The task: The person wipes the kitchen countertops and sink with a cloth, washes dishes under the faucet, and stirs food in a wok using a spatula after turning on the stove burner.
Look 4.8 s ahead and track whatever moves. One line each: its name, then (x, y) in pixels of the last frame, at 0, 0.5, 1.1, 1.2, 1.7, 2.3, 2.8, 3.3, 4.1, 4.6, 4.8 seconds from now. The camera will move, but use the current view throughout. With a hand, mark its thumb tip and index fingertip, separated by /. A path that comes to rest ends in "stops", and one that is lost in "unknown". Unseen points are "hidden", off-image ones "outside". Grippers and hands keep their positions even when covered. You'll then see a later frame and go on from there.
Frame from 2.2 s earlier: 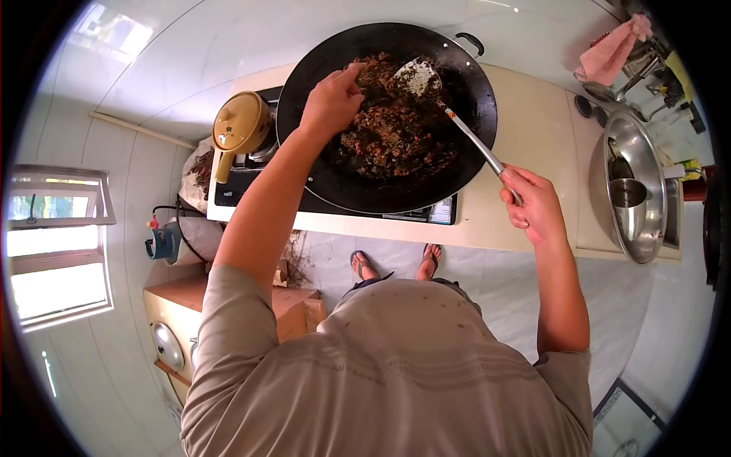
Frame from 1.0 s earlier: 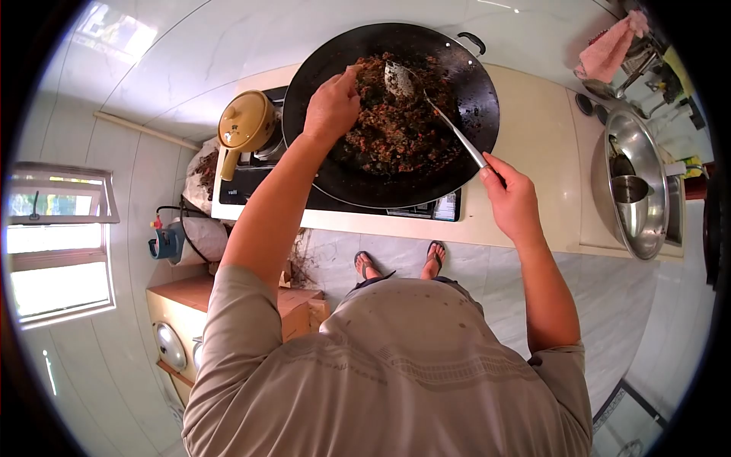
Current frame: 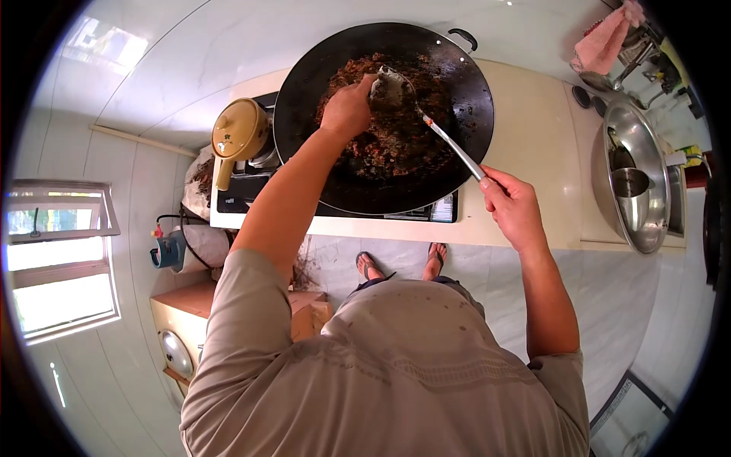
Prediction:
long-handled metal spatula: (440, 133) (434, 129) (439, 168) (407, 143) (427, 127) (385, 160) (378, 199) (328, 137) (391, 129) (385, 125) (403, 112)
left hand: (361, 104)/(372, 77) (309, 113)/(294, 81) (229, 271)/(219, 268) (236, 257)/(226, 250) (275, 180)/(270, 169) (275, 186)/(273, 173) (276, 188)/(274, 175) (269, 189)/(273, 178) (278, 188)/(272, 174) stops
right hand: (482, 181)/(478, 169) (482, 180)/(481, 166) (516, 205)/(500, 180) (466, 170)/(454, 151) (490, 134)/(470, 122) (454, 166)/(440, 150) (452, 228)/(439, 199) (398, 185)/(385, 157) (448, 166)/(436, 144) (452, 149)/(438, 134) (479, 131)/(472, 114)

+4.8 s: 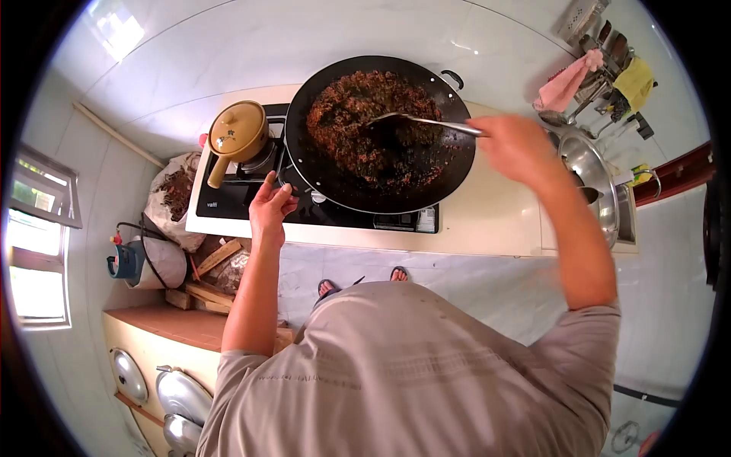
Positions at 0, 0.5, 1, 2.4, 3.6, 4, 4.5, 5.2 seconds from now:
long-handled metal spatula: (431, 122) (420, 123) (430, 149) (421, 143) (438, 125) (409, 123) (420, 151) (442, 163)
left hand: (287, 186)/(275, 173) (287, 184)/(264, 167) (293, 184)/(269, 165) (288, 178)/(261, 162) (276, 175)/(257, 162) (277, 174)/(257, 159) (279, 175)/(259, 159) (282, 174)/(267, 162)
right hand: (486, 139)/(479, 129) (450, 143)/(456, 142) (465, 157)/(476, 167) (453, 150)/(462, 160) (489, 149)/(488, 139) (440, 146)/(444, 141) (454, 159)/(466, 169) (490, 207)/(486, 190)

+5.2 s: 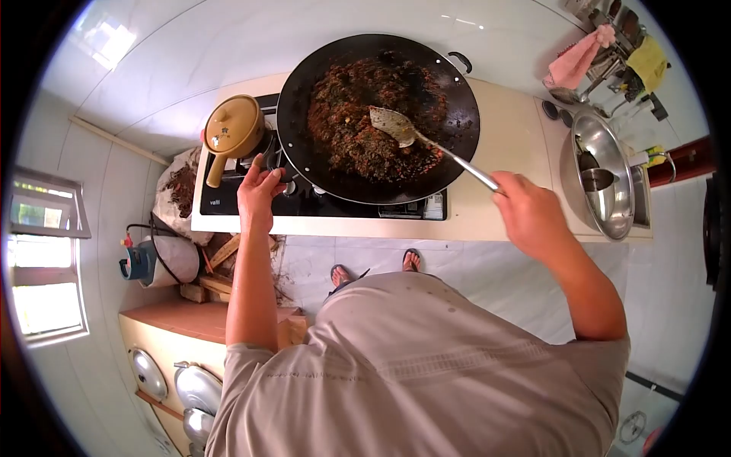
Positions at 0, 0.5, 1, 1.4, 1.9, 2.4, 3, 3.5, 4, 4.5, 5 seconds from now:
long-handled metal spatula: (443, 152) (443, 167) (440, 160) (439, 142) (430, 147) (398, 149) (447, 135) (407, 140) (428, 119) (424, 149) (431, 163)
left hand: (277, 170)/(262, 158) (276, 170)/(265, 157) (276, 172)/(260, 157) (276, 172)/(260, 156) (268, 191)/(257, 178) (274, 174)/(259, 162) (275, 167)/(262, 151) (278, 168)/(261, 153) stops
right hand: (497, 200)/(493, 180) (501, 212)/(490, 188) (471, 180)/(465, 181) (467, 169)/(464, 166) (478, 175)/(476, 167) (440, 174)/(439, 168) (466, 161)/(465, 156) (449, 165)/(447, 163) (460, 154)/(459, 150) (456, 172)/(455, 171) (476, 176)/(468, 166)

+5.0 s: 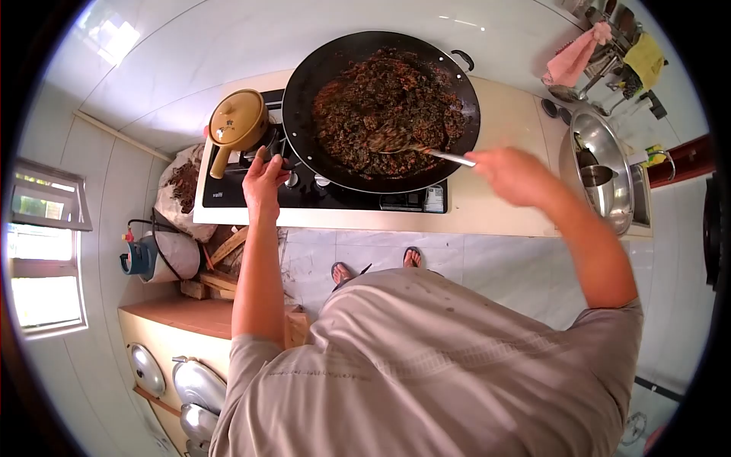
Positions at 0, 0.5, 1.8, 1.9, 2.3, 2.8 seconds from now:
long-handled metal spatula: (432, 152) (392, 135) (422, 140) (431, 123) (417, 123) (424, 107)
right hand: (476, 164)/(467, 155) (435, 157)/(434, 153) (466, 159)/(463, 158) (469, 152)/(468, 150) (449, 150)/(446, 147) (453, 144)/(452, 141)

